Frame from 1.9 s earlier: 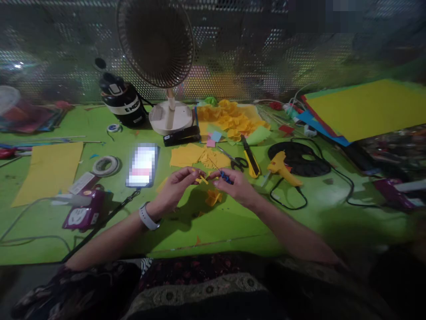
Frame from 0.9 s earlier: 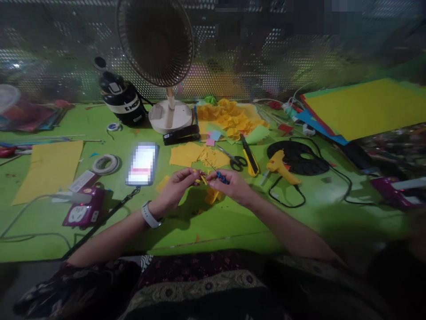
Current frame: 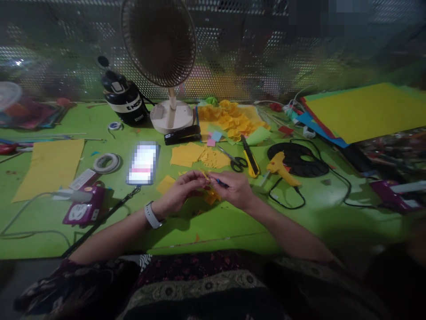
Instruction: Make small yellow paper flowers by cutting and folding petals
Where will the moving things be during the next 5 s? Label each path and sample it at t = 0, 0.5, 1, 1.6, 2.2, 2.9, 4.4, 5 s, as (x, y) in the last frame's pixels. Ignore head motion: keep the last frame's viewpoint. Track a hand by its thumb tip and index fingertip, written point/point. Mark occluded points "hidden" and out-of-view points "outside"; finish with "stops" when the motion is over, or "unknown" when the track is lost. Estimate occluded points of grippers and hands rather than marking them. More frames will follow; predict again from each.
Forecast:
small blue-handled scissors: (220, 182) (222, 179) (227, 171) (228, 165) (218, 179) stops
left hand: (207, 182)/(205, 180) (205, 178)/(201, 180) (205, 179)/(204, 181) (207, 184)/(206, 185) (201, 175)/(201, 175) (203, 180)/(203, 180) stops
right hand: (212, 182)/(205, 177) (215, 179)/(207, 175) (214, 174)/(213, 178) (214, 167)/(224, 171) (209, 179)/(215, 188) (208, 181)/(218, 191) stops

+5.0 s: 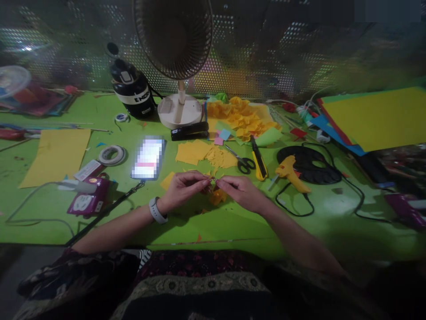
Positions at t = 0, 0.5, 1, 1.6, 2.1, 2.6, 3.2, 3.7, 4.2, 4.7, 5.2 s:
right hand: (216, 182)/(226, 194) (214, 183)/(214, 191) (213, 183)/(208, 186) (214, 182)/(215, 193) (215, 182)/(213, 187) (215, 181)/(216, 191) (216, 179)/(222, 192) (214, 182)/(221, 194) (212, 184)/(216, 196) (211, 185)/(209, 179) (213, 183)/(210, 184)

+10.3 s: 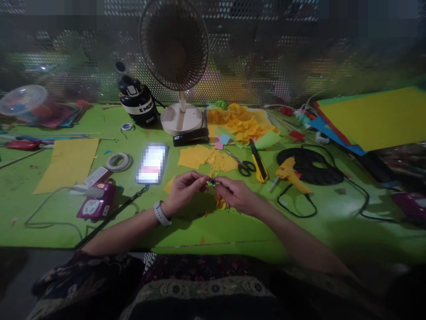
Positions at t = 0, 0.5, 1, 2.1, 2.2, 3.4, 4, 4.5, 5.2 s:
left hand: (207, 180)/(206, 182) (201, 173)/(201, 176) stops
right hand: (214, 187)/(208, 185) (214, 186)/(213, 189) (215, 184)/(212, 182) (214, 189)/(220, 191) (214, 189)/(220, 191) (213, 190)/(222, 189) (214, 189)/(223, 190) (212, 191)/(222, 190) (215, 187)/(221, 197)

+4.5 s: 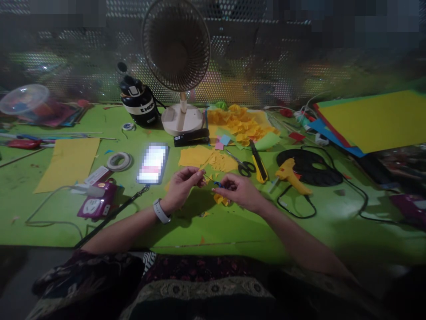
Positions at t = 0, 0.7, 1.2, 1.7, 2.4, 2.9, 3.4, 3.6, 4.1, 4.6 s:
small blue-handled scissors: (221, 186) (219, 189) (219, 186) (221, 187) (236, 180) (230, 188) (230, 173) (229, 174) (232, 170) hidden
small folded yellow paper piece: (207, 179) (206, 179) (206, 179) (206, 179) (215, 192) (214, 190) (218, 187) (219, 187) (216, 180) (212, 177)
left hand: (204, 174)/(202, 174) (202, 172)/(201, 174) (202, 173)/(202, 175) (201, 171)/(201, 175) (217, 195)/(212, 200) (212, 189)/(210, 192) (220, 194)/(220, 188) (220, 192)/(219, 190) (212, 183)/(212, 183) (206, 177)/(207, 176)
right hand: (213, 191)/(222, 190) (215, 187)/(221, 197) (212, 192)/(221, 193) (213, 191)/(224, 192) (224, 186)/(221, 181) (219, 197)/(222, 197) (220, 179)/(219, 178) (219, 180)/(218, 179) (221, 177)/(220, 176) (218, 179)/(218, 187)

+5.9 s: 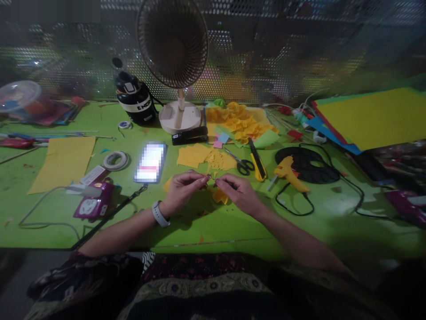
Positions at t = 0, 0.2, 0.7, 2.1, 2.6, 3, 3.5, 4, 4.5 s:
right hand: (216, 182)/(218, 191) (216, 181)/(218, 191) (215, 182)/(218, 191) (211, 186)/(209, 179) (215, 183)/(210, 184) (211, 188)/(208, 181) (212, 187)/(208, 184) (214, 183)/(208, 182) (211, 188)/(207, 179)

